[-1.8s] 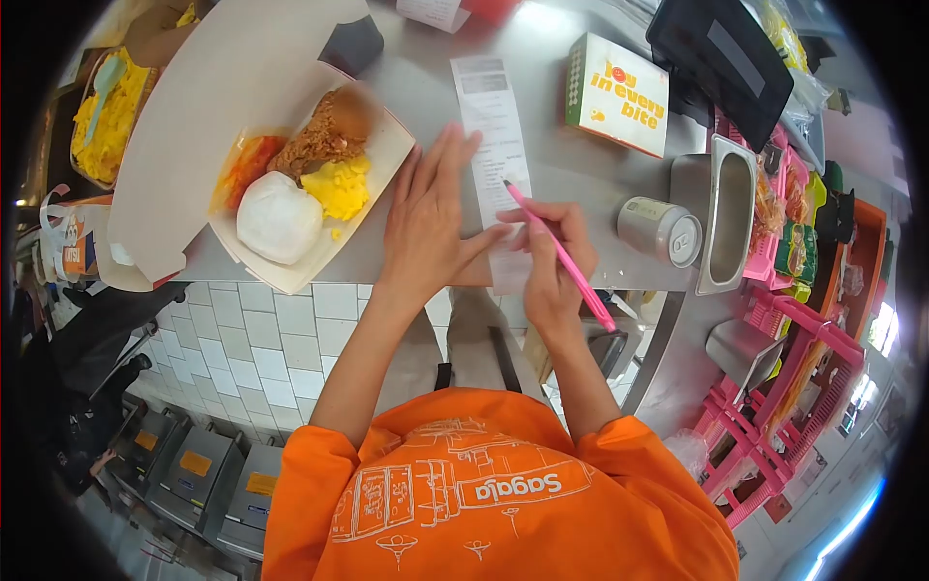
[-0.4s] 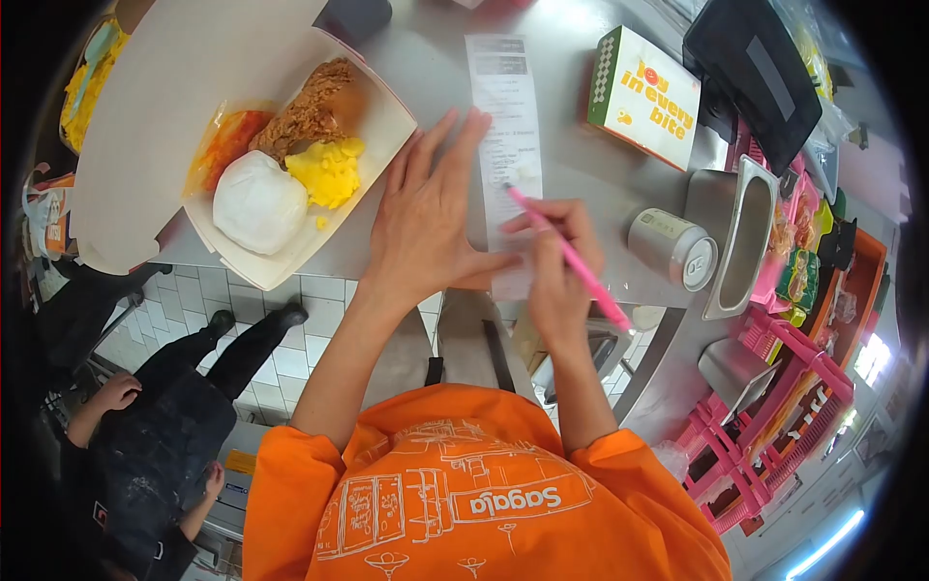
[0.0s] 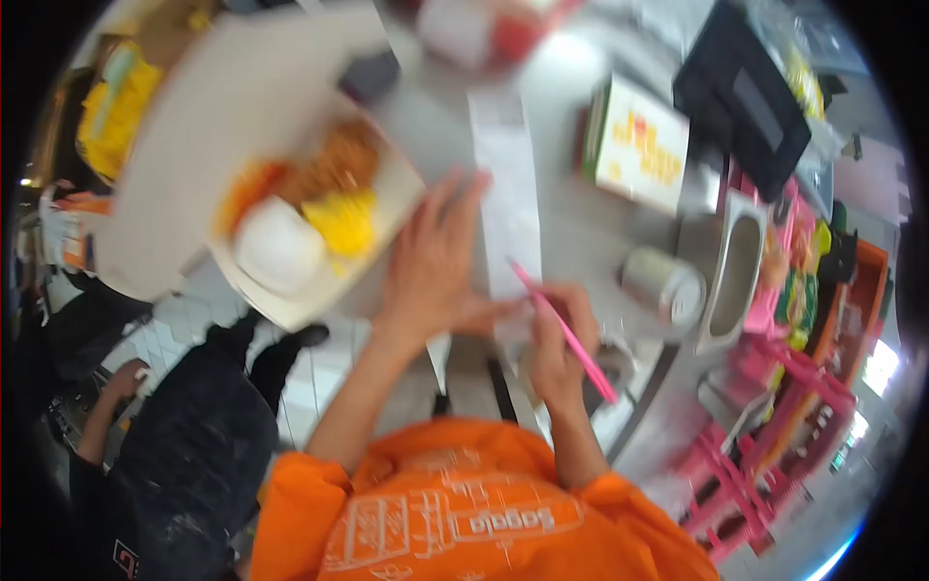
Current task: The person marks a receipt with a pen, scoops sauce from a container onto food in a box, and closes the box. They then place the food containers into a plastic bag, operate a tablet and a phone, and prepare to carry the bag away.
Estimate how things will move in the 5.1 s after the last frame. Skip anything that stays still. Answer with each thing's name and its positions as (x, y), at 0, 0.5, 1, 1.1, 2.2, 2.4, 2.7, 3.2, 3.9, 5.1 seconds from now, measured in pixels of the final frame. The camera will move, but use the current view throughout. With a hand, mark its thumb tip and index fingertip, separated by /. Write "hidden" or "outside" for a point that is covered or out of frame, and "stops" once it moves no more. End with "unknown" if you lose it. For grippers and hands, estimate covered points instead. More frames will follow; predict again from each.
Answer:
pink pen: (563, 331) outside outside outside outside outside outside (603, 343) (581, 316) (537, 271)
left hand: (512, 294)/(482, 176) (511, 307)/(479, 177) (510, 305)/(487, 180) (511, 305)/(486, 181) (516, 296)/(500, 186) (521, 294)/(505, 181) (518, 294)/(500, 184) (520, 290)/(498, 178) (518, 287)/(496, 188) (480, 262)/(490, 183)
right hand: (550, 298)/(541, 286) outside outside outside unknown

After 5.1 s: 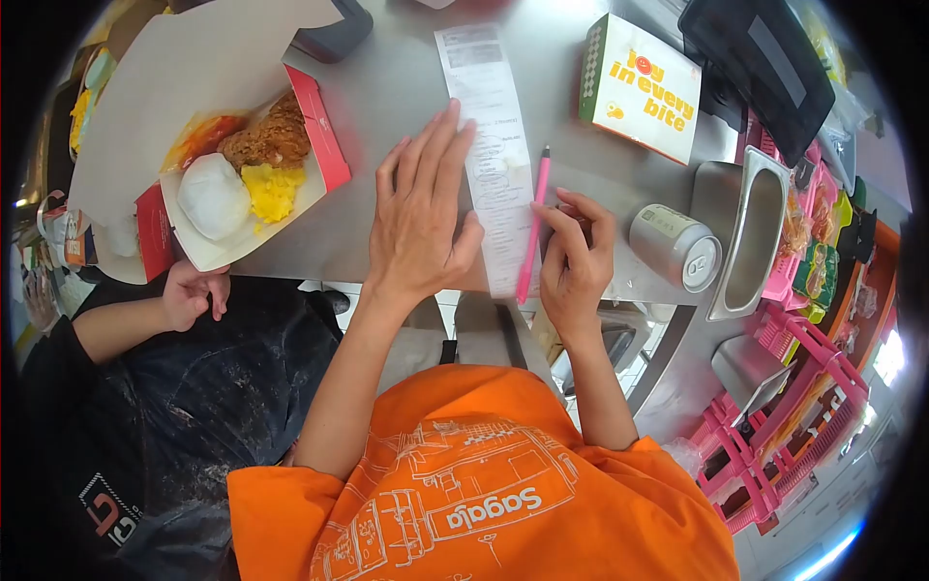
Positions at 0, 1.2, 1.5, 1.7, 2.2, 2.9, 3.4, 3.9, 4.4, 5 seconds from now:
green sauce packet: hidden hidden hidden hidden (134, 392) (234, 135) stops
left hand: (468, 216)/(472, 127) (275, 278)/(274, 284) (278, 299)/(274, 299) (284, 328)/(270, 326) (394, 374)/(379, 369) (303, 313)/(293, 311) (298, 314)/(286, 319) (357, 352)/(340, 352) (402, 342)/(383, 332) (436, 343)/(414, 338)

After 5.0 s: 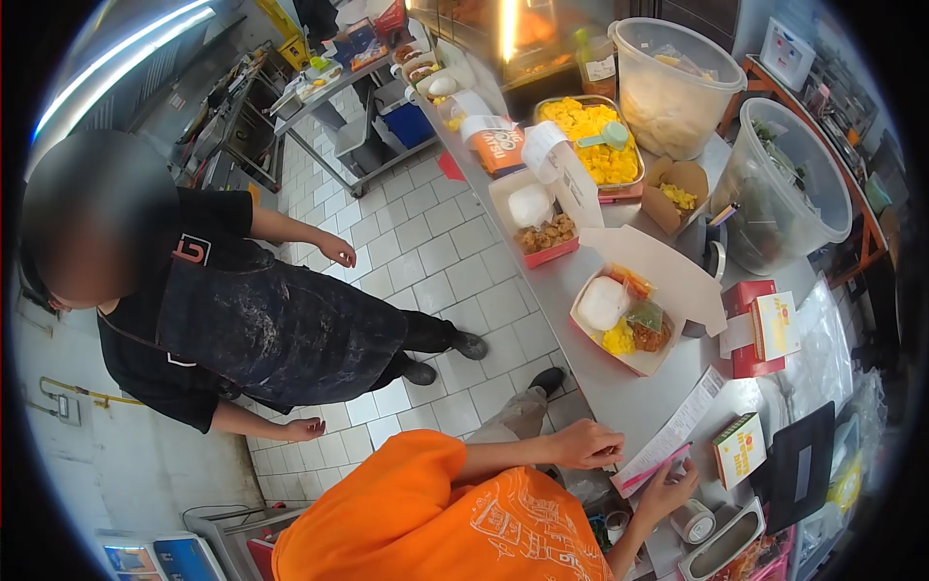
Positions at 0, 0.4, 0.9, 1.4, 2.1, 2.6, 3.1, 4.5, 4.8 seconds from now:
pink pen: (655, 469) (658, 471) (661, 472) (679, 470) (759, 379) (698, 483) (648, 494) (659, 494) (660, 493)
left hand: (620, 460)/(611, 451) (613, 459)/(608, 449) (647, 466)/(678, 442) (647, 461)/(679, 437) (659, 459)/(685, 426) (662, 448)/(690, 405) (652, 463)/(693, 417) (662, 427)/(690, 409) unknown
right hand: (671, 464)/(687, 462) (674, 460)/(690, 453) (677, 462)/(689, 455) (694, 463)/(705, 447) (774, 353)/(779, 349) (720, 460)/(721, 444) (665, 467)/(669, 467) (676, 468)/(680, 465) (676, 467)/(680, 464)

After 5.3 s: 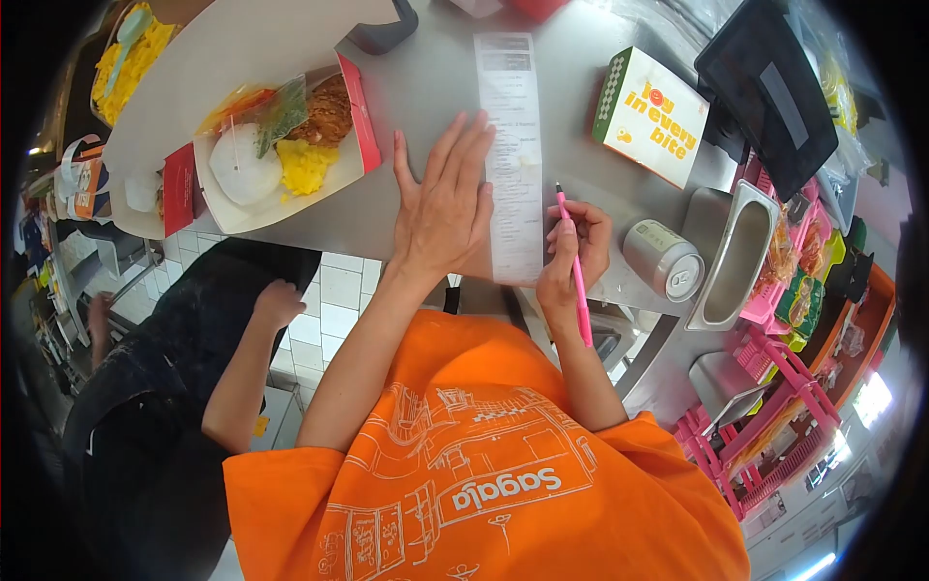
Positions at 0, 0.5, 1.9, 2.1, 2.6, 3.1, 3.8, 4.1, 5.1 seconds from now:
pink pen: (575, 264) (572, 269) (562, 247) (569, 248) (505, 211) stops
red and white fried chicken meal box: (282, 142) (282, 142) (282, 142) (282, 142) (282, 142) (282, 142) (324, 128) (318, 136) (322, 121)
left hand: (483, 188)/(490, 132) (485, 193)/(484, 133) (481, 192)/(493, 133) (476, 193)/(493, 138) (162, 225)/(88, 236) (139, 183)/(144, 160) (225, 197)/(218, 161) (185, 193)/(196, 172) (196, 188)/(214, 163)
right hand: (567, 219)/(568, 205) (572, 220)/(566, 202) (564, 214)/(583, 190) (570, 223)/(602, 194) (526, 134)/(571, 61) (283, 64)/(306, 51) (370, 162)/(363, 119) (376, 124)/(376, 114) (366, 155)/(350, 125)

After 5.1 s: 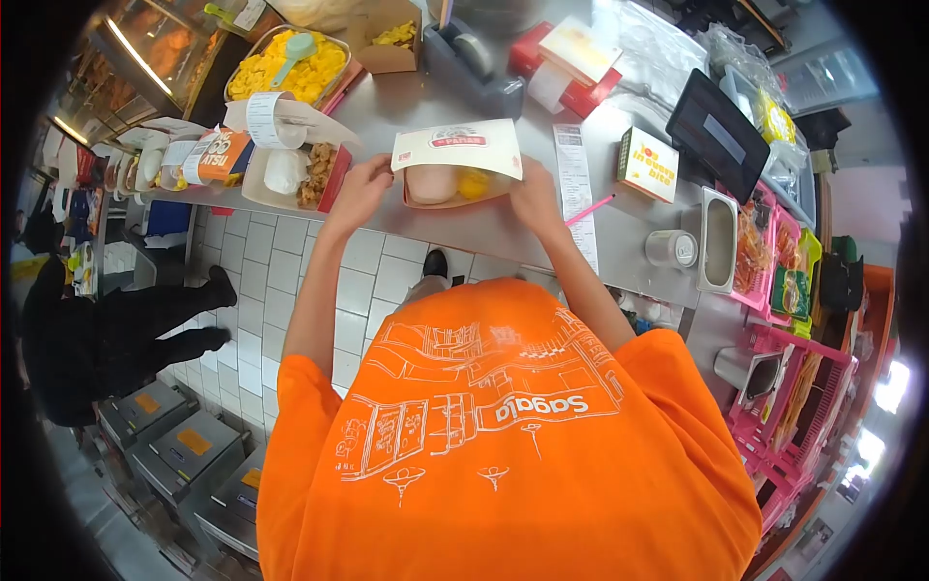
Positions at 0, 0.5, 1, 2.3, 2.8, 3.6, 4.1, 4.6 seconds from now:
red and white fried chicken meal box: (457, 164) (456, 168) (458, 165) (461, 172) (455, 171) (425, 166) (430, 155) (441, 155)
left hand: (392, 165)/(398, 159) (411, 168)/(398, 152) (402, 146)/(395, 139) (454, 205)/(445, 149) (449, 204)/(467, 162) (427, 209)/(431, 170) (435, 194)/(448, 160) (436, 201)/(450, 167)
right hand: (516, 170)/(504, 155) (517, 162)/(514, 153) (510, 169)/(513, 147) (503, 208)/(479, 151) (501, 177)/(485, 135) (533, 111)/(530, 111) (453, 183)/(489, 145) (477, 198)/(493, 163)

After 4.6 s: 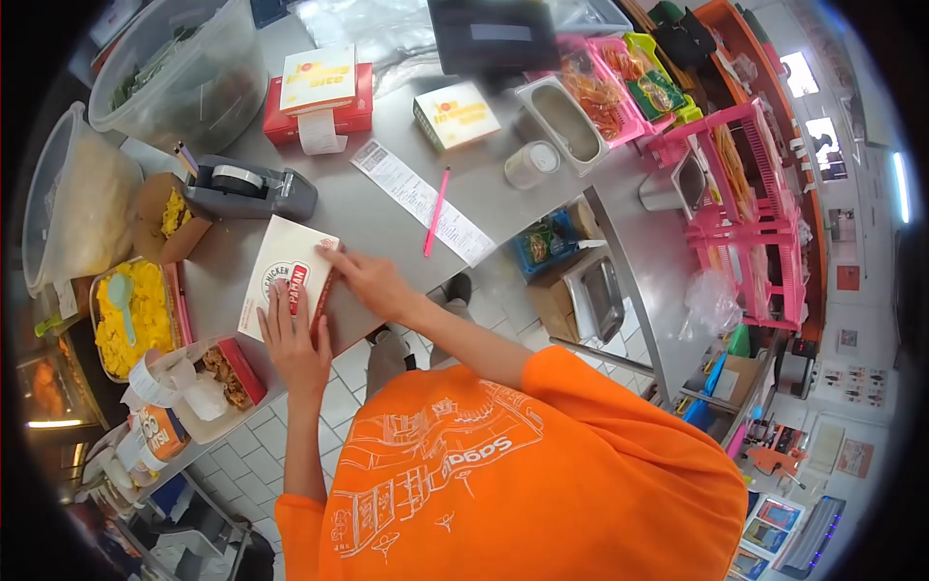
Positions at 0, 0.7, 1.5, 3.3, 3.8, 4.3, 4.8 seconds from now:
red and white fried chicken meal box: (290, 280) (327, 257) stops
clear plastic bag: hidden hidden hidden outside outside (773, 356) (680, 330)
left hand: (322, 321)/(304, 289) (465, 313)/(474, 295) (465, 224)/(470, 212) outside/(315, 1) outside/(352, 4) outside/(322, 3) (628, 194)/(634, 160)
right hand: (346, 285)/(331, 249) (494, 240)/(498, 221) (669, 228)/(672, 237) outside outside (823, 368)/(825, 354) (681, 310)/(678, 308)

